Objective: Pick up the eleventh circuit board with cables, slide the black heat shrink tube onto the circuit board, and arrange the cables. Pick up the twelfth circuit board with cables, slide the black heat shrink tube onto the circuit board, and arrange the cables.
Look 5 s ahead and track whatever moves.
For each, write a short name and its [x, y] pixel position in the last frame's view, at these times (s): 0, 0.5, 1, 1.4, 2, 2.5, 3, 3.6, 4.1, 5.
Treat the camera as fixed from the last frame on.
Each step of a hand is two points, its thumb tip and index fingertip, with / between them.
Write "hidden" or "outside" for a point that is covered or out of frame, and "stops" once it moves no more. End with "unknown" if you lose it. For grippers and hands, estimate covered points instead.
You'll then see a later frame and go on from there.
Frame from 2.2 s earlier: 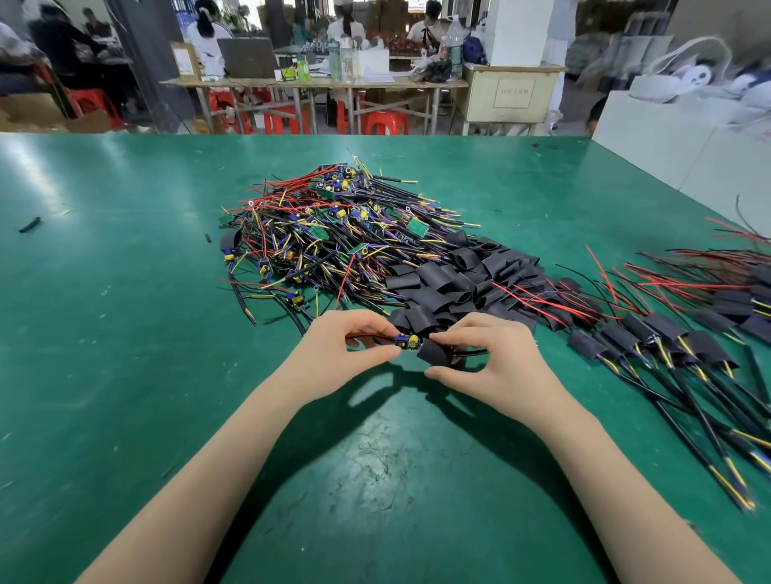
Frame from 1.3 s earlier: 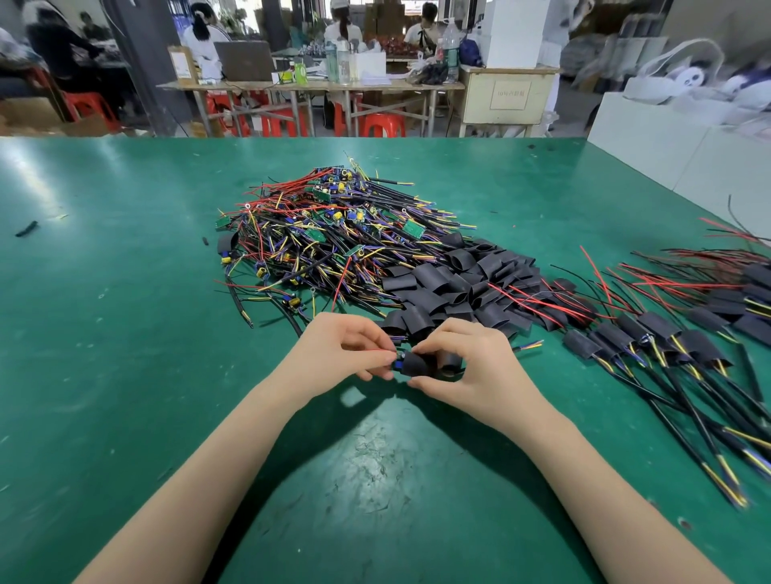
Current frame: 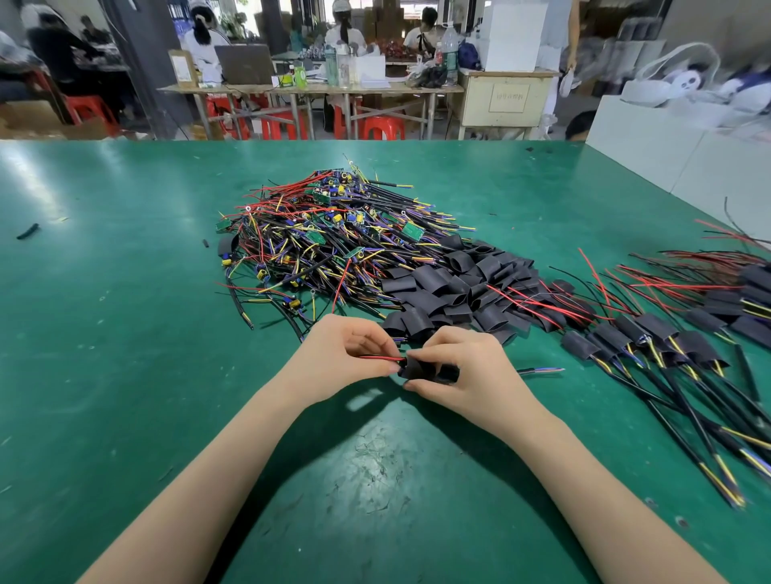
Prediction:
circuit board with cables: [412, 367] [413, 372] [619, 324] [627, 323] stops
black heat shrink tube: [417, 367] [418, 372] [619, 323] [627, 323] stops
circuit board with cables: [354, 253] [354, 253] [354, 253] [354, 253] [354, 253] [332, 246] [331, 318] [320, 313] [322, 317] [373, 346]
black heat shrink tube: [447, 371] [447, 371] [447, 371] [447, 371] [466, 347] [468, 363] [465, 373] [495, 326] [493, 328] [438, 351]
left hand: [394, 371]/[397, 359] [397, 371]/[395, 363] [355, 314]/[362, 309] [343, 309]/[351, 303] [339, 249]/[331, 240] [354, 241]/[345, 240] [333, 310]/[336, 317] [325, 300]/[327, 309] [328, 304]/[329, 312] [387, 336]/[385, 346]
right hand: [403, 385]/[402, 356] [400, 385]/[399, 364] [607, 326]/[627, 320] [505, 314]/[512, 302] [444, 360]/[451, 337] [476, 363]/[455, 343] [456, 379]/[451, 357] [489, 341]/[485, 322] [485, 340]/[483, 321] [433, 363]/[433, 341]

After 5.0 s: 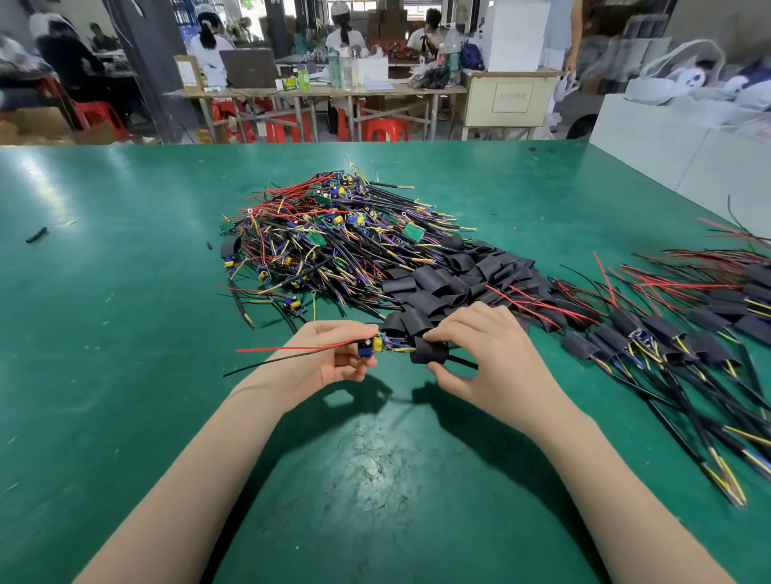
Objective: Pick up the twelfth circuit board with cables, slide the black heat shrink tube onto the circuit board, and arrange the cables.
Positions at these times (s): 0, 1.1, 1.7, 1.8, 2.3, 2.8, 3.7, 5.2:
circuit board with cables: [370, 346] [398, 341] [396, 343] [397, 343] [399, 345] [394, 347] [402, 352] [407, 351]
black heat shrink tube: [430, 349] [426, 346] [427, 346] [427, 345] [427, 350] [421, 351] [416, 355] [407, 351]
left hand: [385, 336]/[384, 346] [391, 340]/[395, 338] [388, 339]/[394, 340] [389, 339]/[395, 339] [391, 345]/[397, 340] [390, 344]/[392, 343] [398, 353]/[394, 348] [396, 347]/[422, 353]
right hand: [432, 363]/[431, 341] [427, 362]/[424, 338] [429, 361]/[421, 336] [429, 361]/[421, 333] [428, 366]/[418, 341] [421, 368]/[415, 342] [420, 368]/[410, 349] [404, 361]/[403, 336]

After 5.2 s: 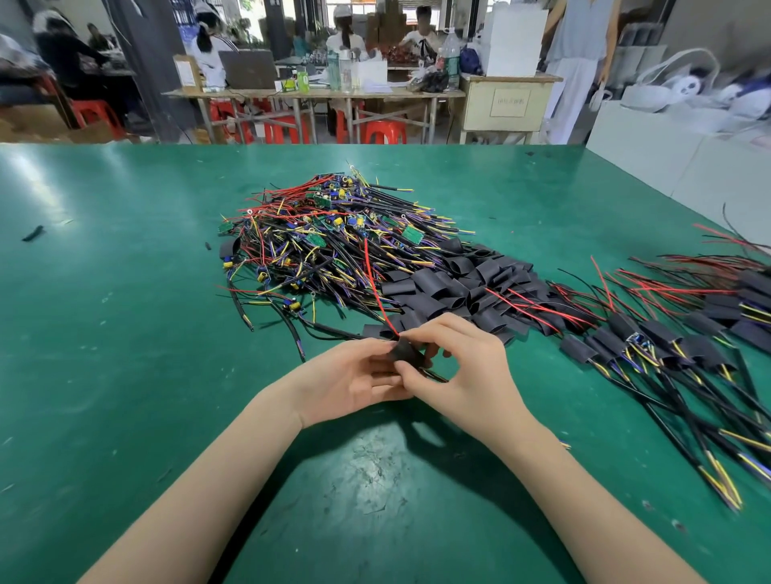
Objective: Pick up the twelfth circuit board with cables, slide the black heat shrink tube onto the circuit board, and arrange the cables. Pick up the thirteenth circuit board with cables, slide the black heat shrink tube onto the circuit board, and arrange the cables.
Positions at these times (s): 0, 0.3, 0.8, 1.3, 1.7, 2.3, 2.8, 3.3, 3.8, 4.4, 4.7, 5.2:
circuit board with cables: [407, 354] [407, 360] [459, 328] [656, 320] [682, 327] stops
black heat shrink tube: [407, 354] [407, 360] [459, 328] [656, 320] [682, 327] stops
circuit board with cables: hidden hidden hidden hidden hidden hidden hidden hidden [355, 222] [322, 251] [326, 328] [325, 334]
black heat shrink tube: hidden hidden hidden hidden hidden [483, 330] [483, 330] [483, 330] [494, 339] [508, 341] stops
left hand: [396, 350]/[422, 355] [405, 356]/[424, 359] [388, 337]/[417, 341] [386, 330]/[413, 335] [381, 330]/[401, 326] [287, 283]/[287, 295] [345, 262]/[355, 245] [353, 266]/[363, 250] [347, 243]/[348, 234] [339, 253]/[346, 257] [358, 330]/[362, 338] [354, 337]/[362, 339]
right hand: [404, 363]/[404, 339] [405, 369]/[404, 347] [462, 335]/[462, 320] [648, 322]/[679, 305] [477, 334]/[476, 314] [497, 334]/[490, 326] [495, 334]/[496, 316] [489, 333]/[485, 319] [493, 337]/[492, 330] [502, 335]/[501, 331] [502, 344]/[511, 327] [492, 347]/[507, 321]

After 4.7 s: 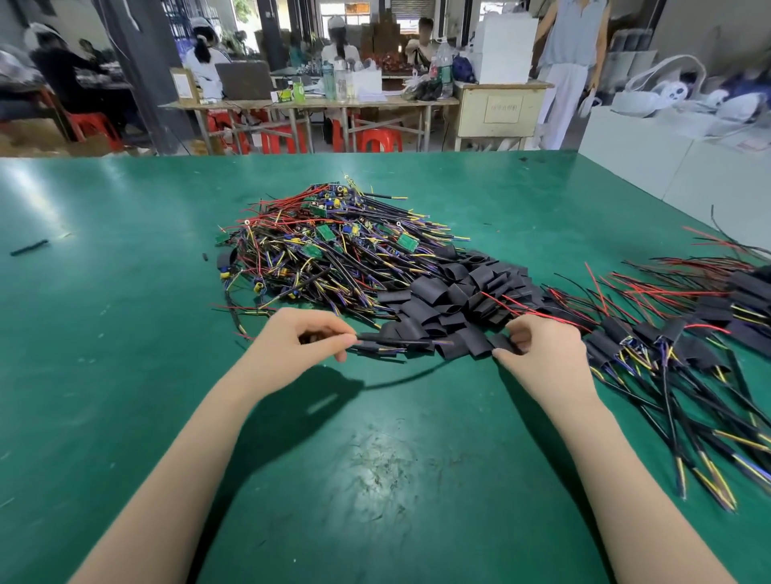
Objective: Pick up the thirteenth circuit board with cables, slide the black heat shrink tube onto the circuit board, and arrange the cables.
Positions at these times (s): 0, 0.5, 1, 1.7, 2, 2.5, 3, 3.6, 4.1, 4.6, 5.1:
circuit board with cables: [320, 337] [319, 343] [316, 343] [315, 338] [316, 339] [326, 348] [377, 370] [388, 373] [389, 363] [389, 364] [397, 365]
black heat shrink tube: [501, 343] [500, 343] [497, 344] [494, 328] [472, 327] [443, 353] [428, 362] [417, 371] [414, 363] [411, 366] [408, 365]
left hand: [352, 339]/[356, 347] [348, 345]/[356, 348] [343, 344]/[352, 345] [340, 338]/[350, 337] [339, 339]/[351, 336] [353, 349]/[363, 352] [370, 383]/[375, 357] [382, 384]/[380, 371] [378, 373]/[382, 358] [382, 373]/[387, 351] [384, 374]/[387, 360]
right hand: [496, 350]/[505, 333] [487, 352]/[501, 326] [491, 348]/[502, 323] [496, 342]/[489, 315] [476, 337]/[473, 281] [449, 364]/[433, 315] [433, 372]/[414, 332] [421, 381]/[405, 339] [420, 377]/[403, 334] [416, 379]/[401, 340] [411, 379]/[397, 342]

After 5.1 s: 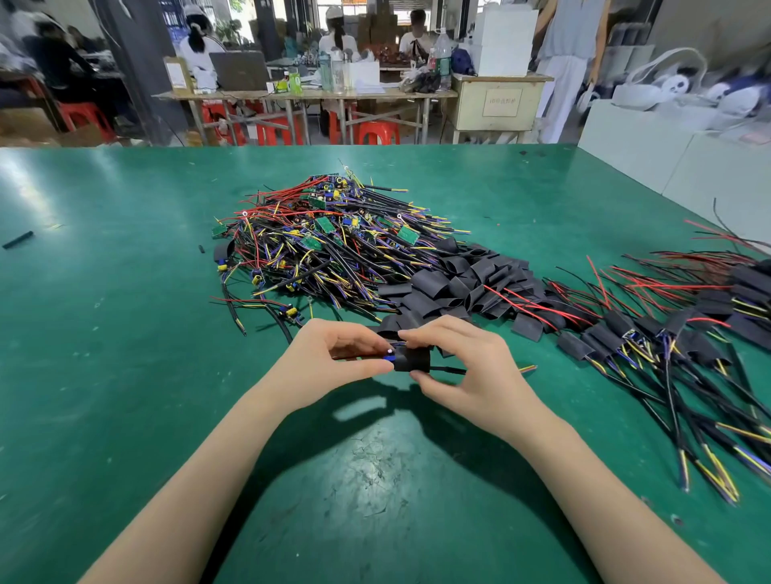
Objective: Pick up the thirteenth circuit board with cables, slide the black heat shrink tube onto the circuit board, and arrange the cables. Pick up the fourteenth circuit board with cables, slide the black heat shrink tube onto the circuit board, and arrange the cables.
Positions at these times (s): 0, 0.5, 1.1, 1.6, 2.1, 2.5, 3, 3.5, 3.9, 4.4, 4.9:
circuit board with cables: [400, 358] [400, 349] [400, 348] [405, 355] [612, 290] [638, 320] [628, 318] stops
black heat shrink tube: [412, 358] [409, 349] [405, 347] [406, 355] [612, 290] [638, 317] [628, 317] stops
circuit board with cables: [325, 225] [325, 225] [325, 225] [325, 225] [325, 225] [325, 225] [325, 225] [325, 225] [320, 209] [284, 294] [292, 322]
left hand: [387, 367]/[390, 353] [380, 358]/[383, 341] [383, 356]/[388, 327] [385, 360]/[393, 344] [369, 333]/[378, 314] [372, 340]/[382, 328] [353, 299]/[363, 283] [310, 239]/[324, 214] [306, 234]/[318, 211] [293, 296]/[283, 298] [323, 309]/[325, 328]
right hand: [414, 371]/[400, 334] [416, 364]/[415, 351] [411, 361]/[406, 319] [411, 373]/[398, 344] [605, 301]/[628, 290] [628, 308]/[665, 298] [459, 346]/[465, 331] [470, 342]/[471, 337] [467, 345]/[478, 343] [469, 344]/[488, 324] [476, 343]/[489, 328]

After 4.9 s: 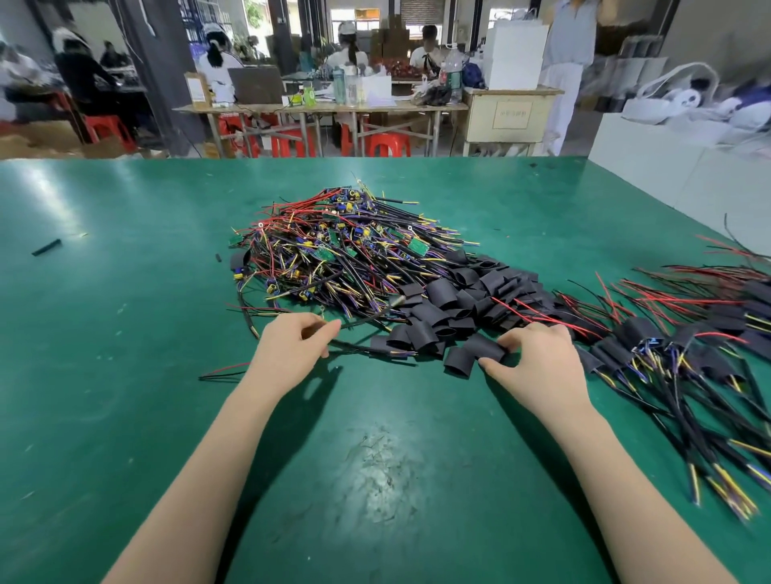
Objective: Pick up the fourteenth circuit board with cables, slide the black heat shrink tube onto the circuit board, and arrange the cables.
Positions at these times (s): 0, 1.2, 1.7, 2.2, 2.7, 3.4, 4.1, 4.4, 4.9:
circuit board with cables: [306, 332] [311, 326] [327, 334] [345, 346] [394, 373] [396, 372] stops
black heat shrink tube: [484, 349] [485, 322] [466, 356] [457, 354] [454, 359] [432, 374] [430, 367] stops
left hand: [335, 319]/[336, 338] [343, 326]/[347, 323] [360, 334]/[364, 337] [375, 347]/[377, 350] [393, 383]/[394, 368] [396, 390]/[398, 370] [404, 385]/[398, 363] [399, 380]/[395, 366] [396, 378]/[396, 360]
right hand: [485, 355]/[499, 341] [489, 335]/[490, 319] [476, 369]/[478, 348] [462, 370]/[465, 347] [462, 374]/[463, 353] [437, 388]/[437, 370] [438, 377]/[434, 357] [437, 382]/[432, 357] [433, 381]/[431, 358]

